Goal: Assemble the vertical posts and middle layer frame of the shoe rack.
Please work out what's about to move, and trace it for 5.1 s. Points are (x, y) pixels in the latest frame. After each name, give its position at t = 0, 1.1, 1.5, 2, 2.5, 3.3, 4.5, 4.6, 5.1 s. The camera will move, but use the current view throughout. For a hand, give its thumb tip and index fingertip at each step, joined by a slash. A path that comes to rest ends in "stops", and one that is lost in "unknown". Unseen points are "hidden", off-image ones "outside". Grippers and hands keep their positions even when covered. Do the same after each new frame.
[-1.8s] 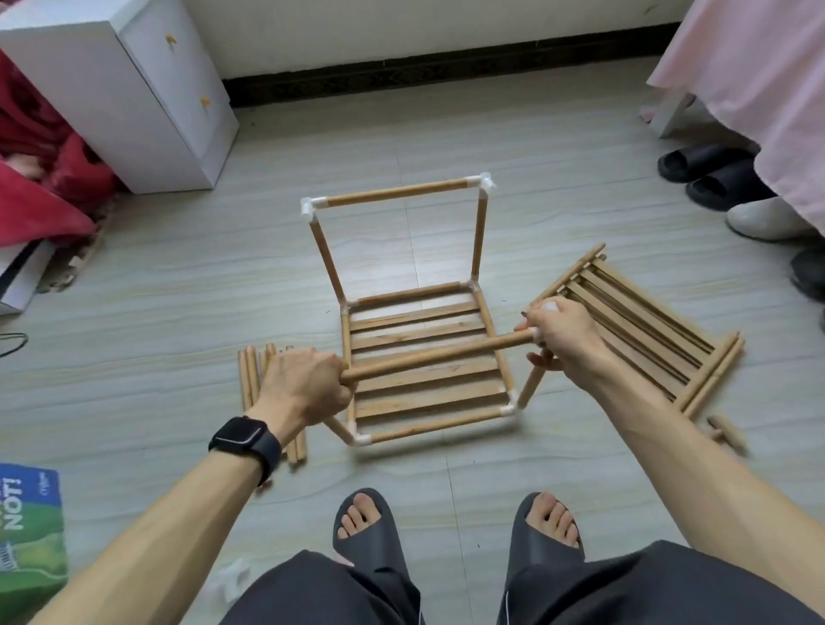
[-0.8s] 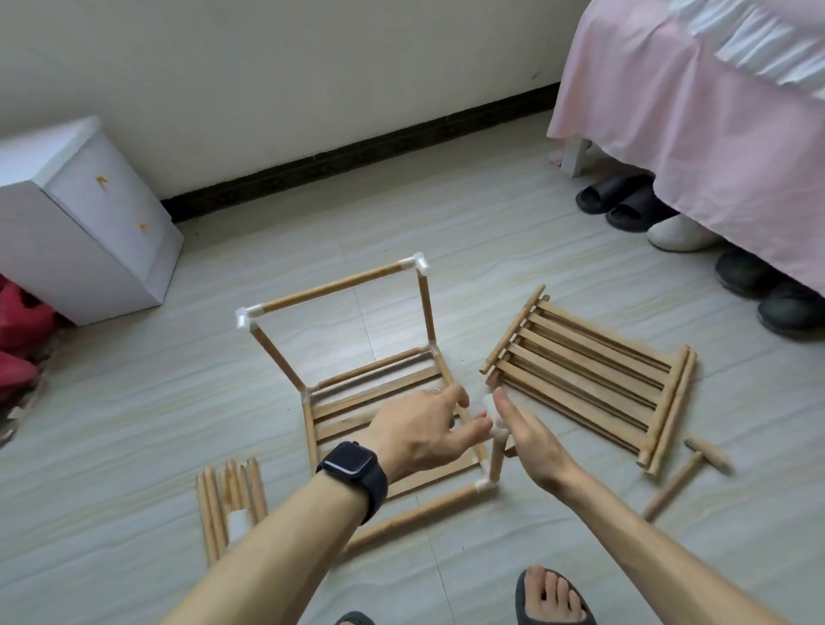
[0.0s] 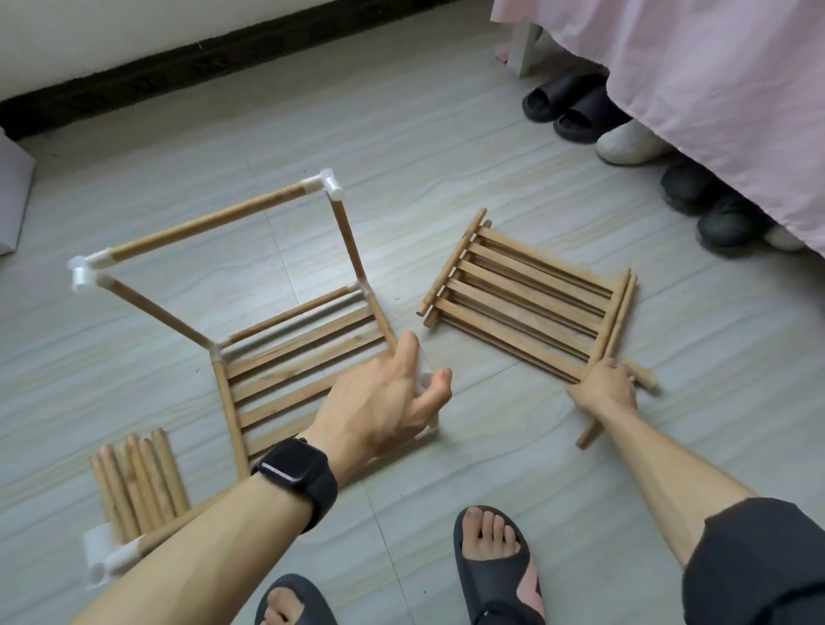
wooden shoe rack frame with white connectors: (290, 367) (287, 372) (284, 402) (284, 402) (279, 415) (271, 412) (276, 408) (277, 406) (289, 366)
slatted wooden shelf panel: (526, 294) (573, 245) (324, 172) (175, 290) (203, 316) (202, 335) (208, 343) (228, 320) (232, 309)
left hand: (449, 367)/(415, 355) (440, 357)/(418, 320) outside/(73, 324) (41, 499)/(63, 473) (100, 507)/(106, 490) (57, 508)/(99, 502) (101, 490)/(76, 490) (218, 471)/(167, 433) (426, 420)/(376, 431)
right hand: (571, 386)/(612, 369) (634, 339)/(645, 315) (503, 334)/(495, 289) (333, 297)/(344, 307) (348, 305)/(366, 322) (345, 300)/(362, 321) (360, 303)/(372, 333) (363, 297)/(373, 328) (375, 327)/(374, 344)

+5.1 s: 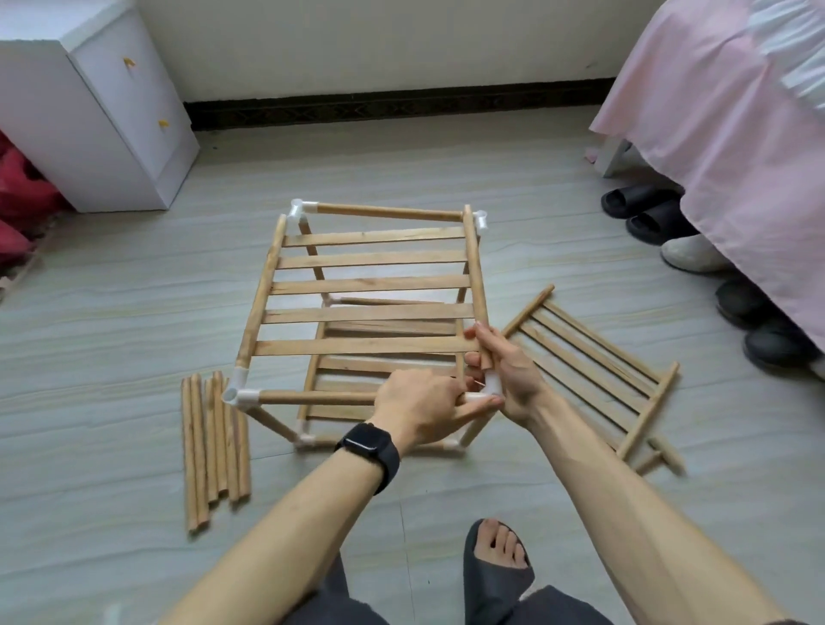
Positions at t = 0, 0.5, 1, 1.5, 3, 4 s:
wooden shoe rack frame with white connectors: (380, 345) (383, 342) (384, 336) (389, 334) (393, 364) (387, 346)
slatted wooden shelf panel: (371, 285) (373, 287) (372, 283) (379, 282) (380, 322) (382, 311)
left hand: (499, 401)/(449, 406) (491, 410)/(436, 409) (488, 406)/(431, 405) (488, 406)/(430, 401) (274, 324)/(242, 305) (268, 340)/(268, 365)
right hand: (472, 325)/(467, 338) (479, 329)/(460, 341) (475, 327)/(460, 337) (478, 325)/(462, 337) (507, 312)/(510, 314) (326, 399)/(349, 340)

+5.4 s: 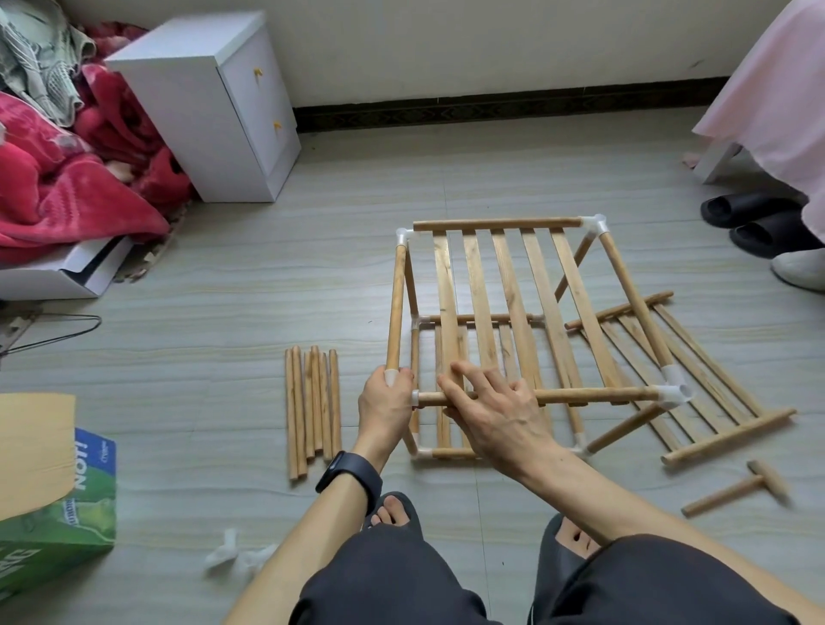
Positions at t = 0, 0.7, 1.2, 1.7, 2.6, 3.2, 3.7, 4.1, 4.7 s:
wooden shoe rack frame with white connectors: (503, 345) (509, 346) (517, 339) (465, 315) (484, 325) (494, 319) (493, 308) (486, 315) (492, 311)
slatted wooden shelf panel: (513, 307) (519, 306) (529, 299) (464, 278) (489, 284) (497, 283) (499, 274) stops
left hand: (408, 366)/(412, 384) (418, 365)/(420, 381) (414, 327)/(426, 345) (460, 371)/(466, 389) (373, 345)/(398, 366) (394, 358)/(414, 375) (457, 391)/(423, 315) (420, 390)/(419, 337) (427, 382)/(433, 313)
right hand: (449, 402)/(448, 375) (452, 405)/(448, 372) (477, 388)/(481, 368) (538, 325)/(540, 291) (453, 387)/(465, 385) (419, 403)/(450, 400) (447, 397)/(455, 339) (580, 375)/(568, 314) (579, 365)/(571, 316)

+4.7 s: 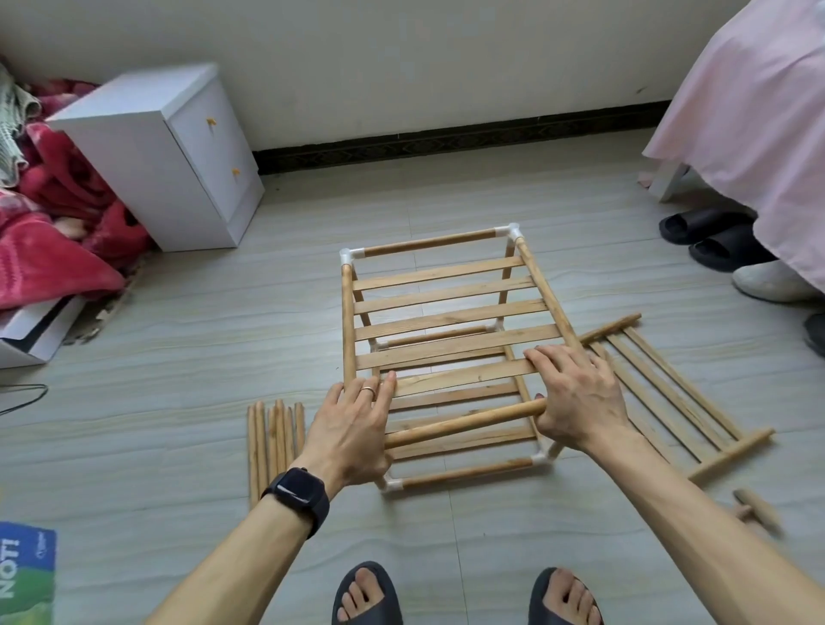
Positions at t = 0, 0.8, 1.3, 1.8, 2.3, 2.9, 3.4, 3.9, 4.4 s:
wooden shoe rack frame with white connectors: (451, 361) (457, 356) (444, 363) (442, 356) (429, 384) (439, 348) (431, 372) (444, 357) (442, 352)
slatted wooden shelf panel: (451, 320) (455, 321) (440, 323) (438, 318) (429, 346) (438, 310) (435, 336) (446, 314) (442, 312)
left hand: (387, 445)/(389, 368) (404, 433)/(405, 398) (376, 443)/(375, 401) (368, 432)/(373, 396) (380, 386)/(380, 379) (334, 364)/(328, 371) (388, 464)/(409, 437) (352, 424)/(355, 359) (364, 408)/(356, 379)
right hand: (546, 413)/(534, 359) (477, 424)/(458, 377) (544, 406)/(523, 358) (538, 399)/(526, 357) (525, 404)/(566, 380) (536, 315)/(551, 307) (425, 424)/(438, 374) (484, 443)/(505, 368) (544, 400)/(530, 334)

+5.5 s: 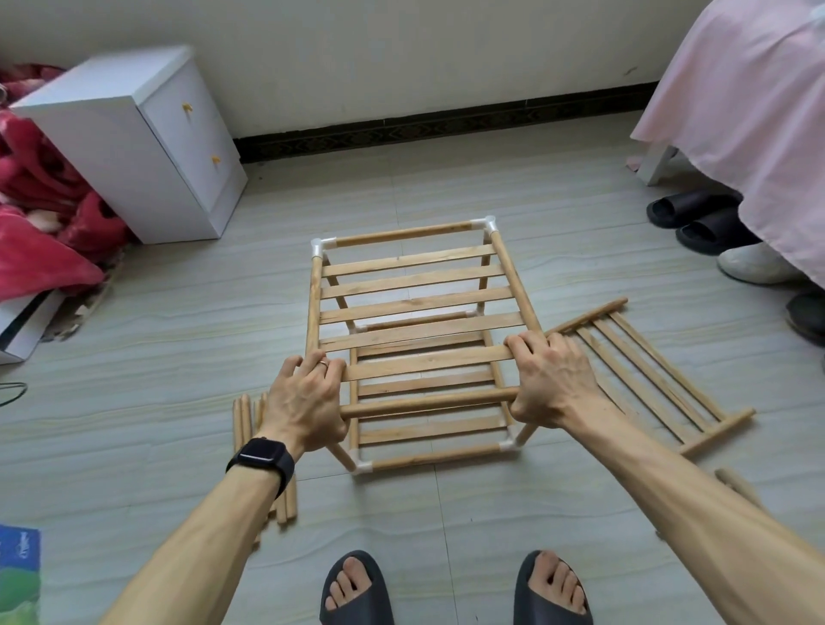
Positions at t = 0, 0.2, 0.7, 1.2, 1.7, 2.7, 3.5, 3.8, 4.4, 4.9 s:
wooden shoe rack frame with white connectors: (419, 341) (420, 345) (424, 345) (421, 345) (420, 345) (416, 342) (410, 369) (427, 406) (431, 401) (457, 407)
slatted wooden shelf panel: (418, 307) (418, 307) (422, 307) (419, 307) (416, 305) (412, 304) (410, 333) (428, 363) (437, 374) (456, 374)
left hand: (327, 426)/(328, 389) (326, 417)/(330, 383) (370, 405)/(364, 356) (355, 411)/(346, 348) (295, 345)/(322, 347) (293, 343)/(318, 363) (301, 379)/(300, 412) (315, 389)/(289, 403) (356, 315)/(319, 277) (272, 367)/(258, 365)
right hand: (525, 392)/(515, 355) (517, 397)/(506, 348) (527, 395)/(516, 358) (513, 403)/(503, 336) (537, 335)/(507, 336) (524, 323)/(518, 337) (518, 352)/(536, 369) (538, 374)/(564, 374) (467, 291)/(496, 259) (393, 321)/(413, 284)

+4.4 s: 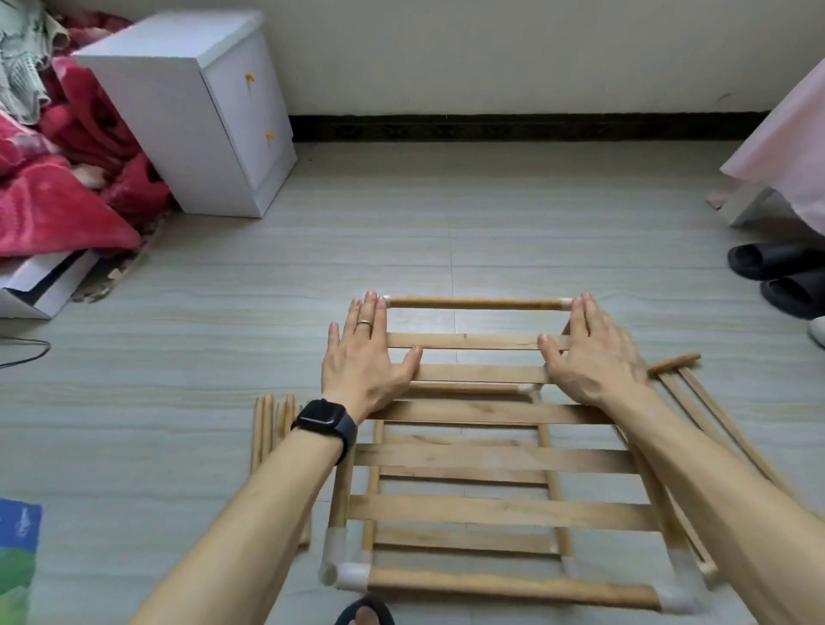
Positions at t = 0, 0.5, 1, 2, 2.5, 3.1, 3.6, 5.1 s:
wooden shoe rack frame with white connectors: (477, 445) (506, 457) (506, 457) (506, 457) (505, 460) (506, 468) (509, 473) (517, 472)
slatted wooden shelf panel: (487, 415) (509, 419) (509, 419) (509, 419) (509, 428) (514, 437) (516, 438) (524, 437)
wooden rod: hidden hidden (312, 462) (410, 391) (492, 240) (372, 249) (357, 239) (382, 233)
left hand: (415, 342)/(378, 291) (310, 382)/(293, 375) (307, 509)/(308, 512) (388, 427)/(393, 445) (397, 352)/(390, 373) (386, 364)/(377, 381) (380, 370)/(371, 388) (384, 365)/(373, 375)
right hand: (544, 334)/(581, 300) (463, 363)/(487, 318) (350, 403)/(359, 349) (409, 378)/(407, 351) (464, 233)/(451, 251) (356, 256)/(372, 269) (346, 245)/(359, 259) (364, 294)/(374, 324)

